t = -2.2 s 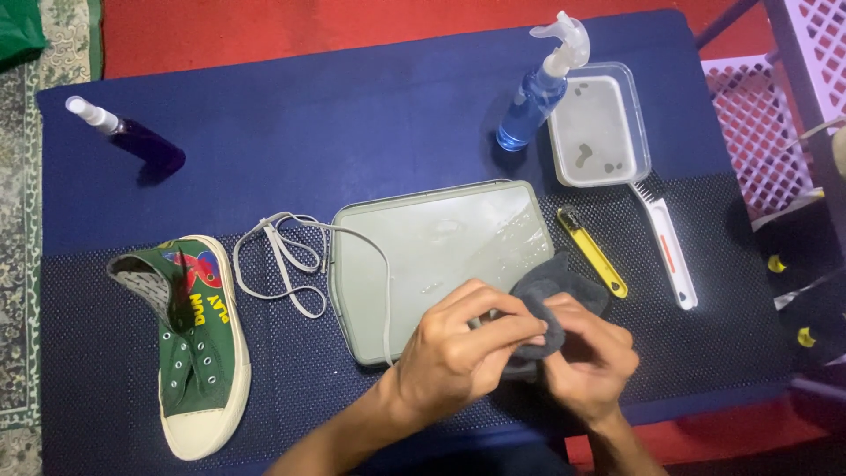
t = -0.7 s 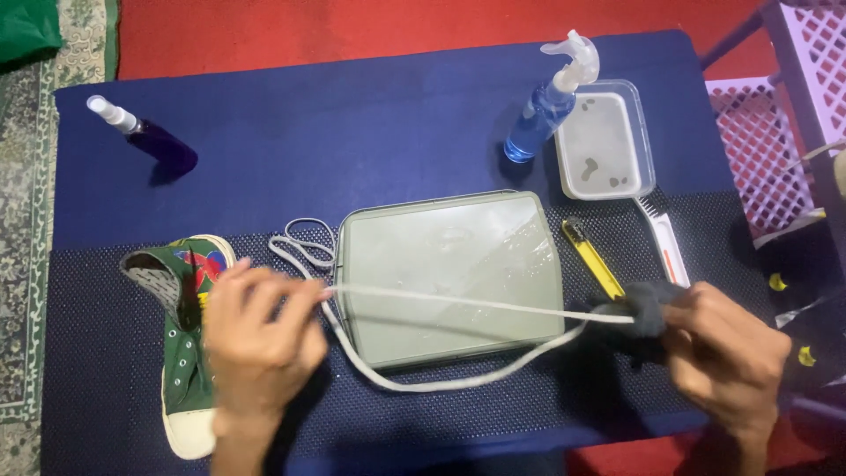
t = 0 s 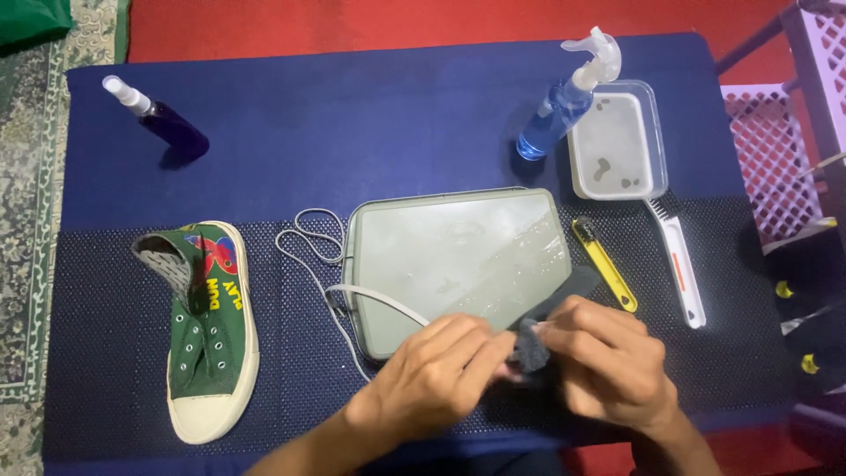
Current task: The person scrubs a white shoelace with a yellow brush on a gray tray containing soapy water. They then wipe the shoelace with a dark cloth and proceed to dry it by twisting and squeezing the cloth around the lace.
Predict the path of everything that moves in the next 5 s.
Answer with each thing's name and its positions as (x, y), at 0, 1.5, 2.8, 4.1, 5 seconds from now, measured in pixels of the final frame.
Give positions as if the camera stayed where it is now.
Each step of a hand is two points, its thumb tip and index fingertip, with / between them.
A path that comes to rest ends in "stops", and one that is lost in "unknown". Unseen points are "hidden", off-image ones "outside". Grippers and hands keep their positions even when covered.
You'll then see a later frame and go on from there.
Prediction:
white shoelace: (357, 294) (352, 315) (409, 303) (376, 296) (352, 329)
dark cloth with yellow patch: (542, 333) (521, 371) (661, 345) (620, 363) (592, 369)
left hand: (522, 357)/(511, 341) (505, 375)/(486, 383) (299, 308)/(321, 287) (301, 283)/(313, 243) (332, 285)/(345, 273)
right hand: (560, 334)/(542, 340) (547, 350)/(529, 353) (695, 328)/(706, 348) (622, 344)/(627, 341) (622, 330)/(608, 305)

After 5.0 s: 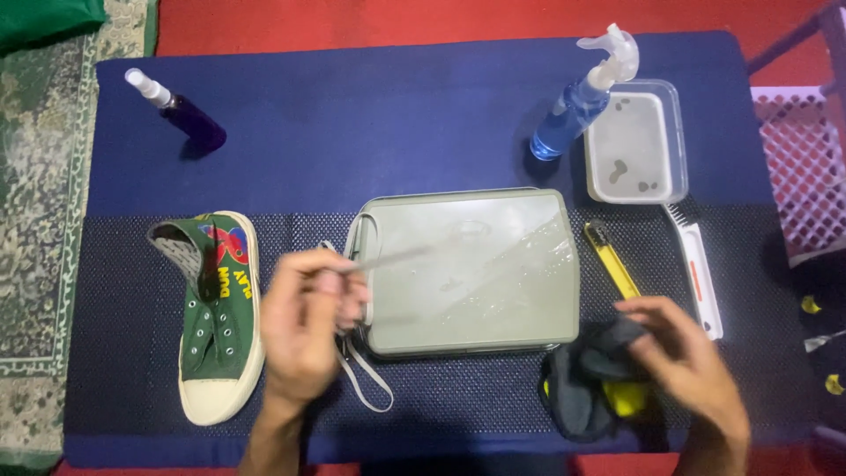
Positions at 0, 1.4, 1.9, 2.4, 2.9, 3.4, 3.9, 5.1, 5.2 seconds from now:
white shoelace: (350, 324) (345, 290) (423, 257) (379, 266) (364, 277) (423, 253) (320, 289) (358, 313) (351, 311)
dark cloth with yellow patch: (598, 377) (628, 362) (613, 353) (574, 340) (537, 404) (350, 387) (459, 299) (454, 344) (454, 345)
left hand: (332, 280)/(346, 268) (388, 292)/(393, 270) (433, 291)/(394, 233) (555, 333)/(571, 292) (545, 376)/(551, 364) (291, 371)/(320, 369) (450, 362)/(451, 333) (470, 374)/(474, 364) (495, 381)/(488, 360)
right hand: (631, 338)/(618, 312) (720, 316)/(698, 306) (674, 332)/(670, 313) (597, 359)/(606, 318) (554, 323)/(529, 304) (620, 273)/(600, 269) (466, 344)/(473, 335) (608, 291)/(639, 236) (530, 383)/(516, 321)

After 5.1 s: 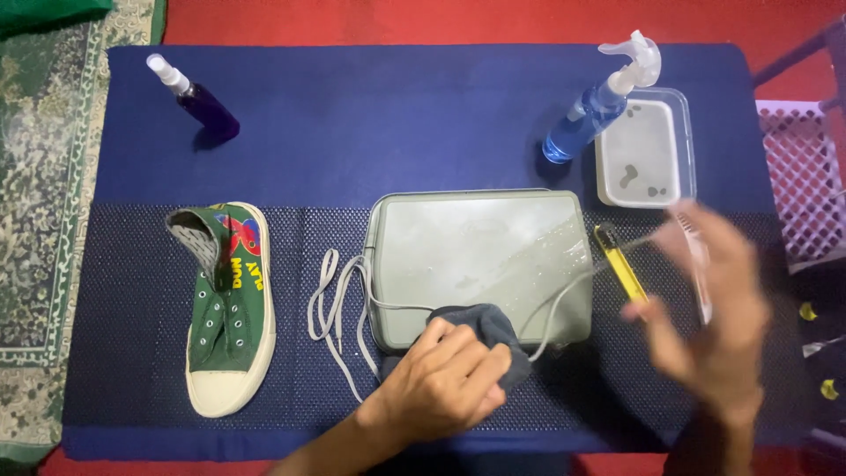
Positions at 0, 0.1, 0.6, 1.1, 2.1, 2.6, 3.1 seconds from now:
white shoelace: (383, 304) (378, 301) (485, 344) (376, 338) (522, 294) (489, 331) (488, 306)
dark cloth with yellow patch: (478, 337) (479, 337) (442, 332) (477, 329) (439, 318) (441, 318) (452, 327)
left hand: (495, 366)/(499, 357) (521, 374)/(513, 352) (446, 360)/(450, 339) (521, 363)/(499, 361) (464, 345)/(459, 332) (446, 337)/(440, 335) (473, 353)/(459, 352)
right hand: (632, 288)/(667, 234) (557, 375)/(544, 315) (755, 350)/(733, 327) (582, 388)/(573, 396) (664, 345)/(625, 342) (605, 314)/(571, 312) (514, 355)/(517, 307)

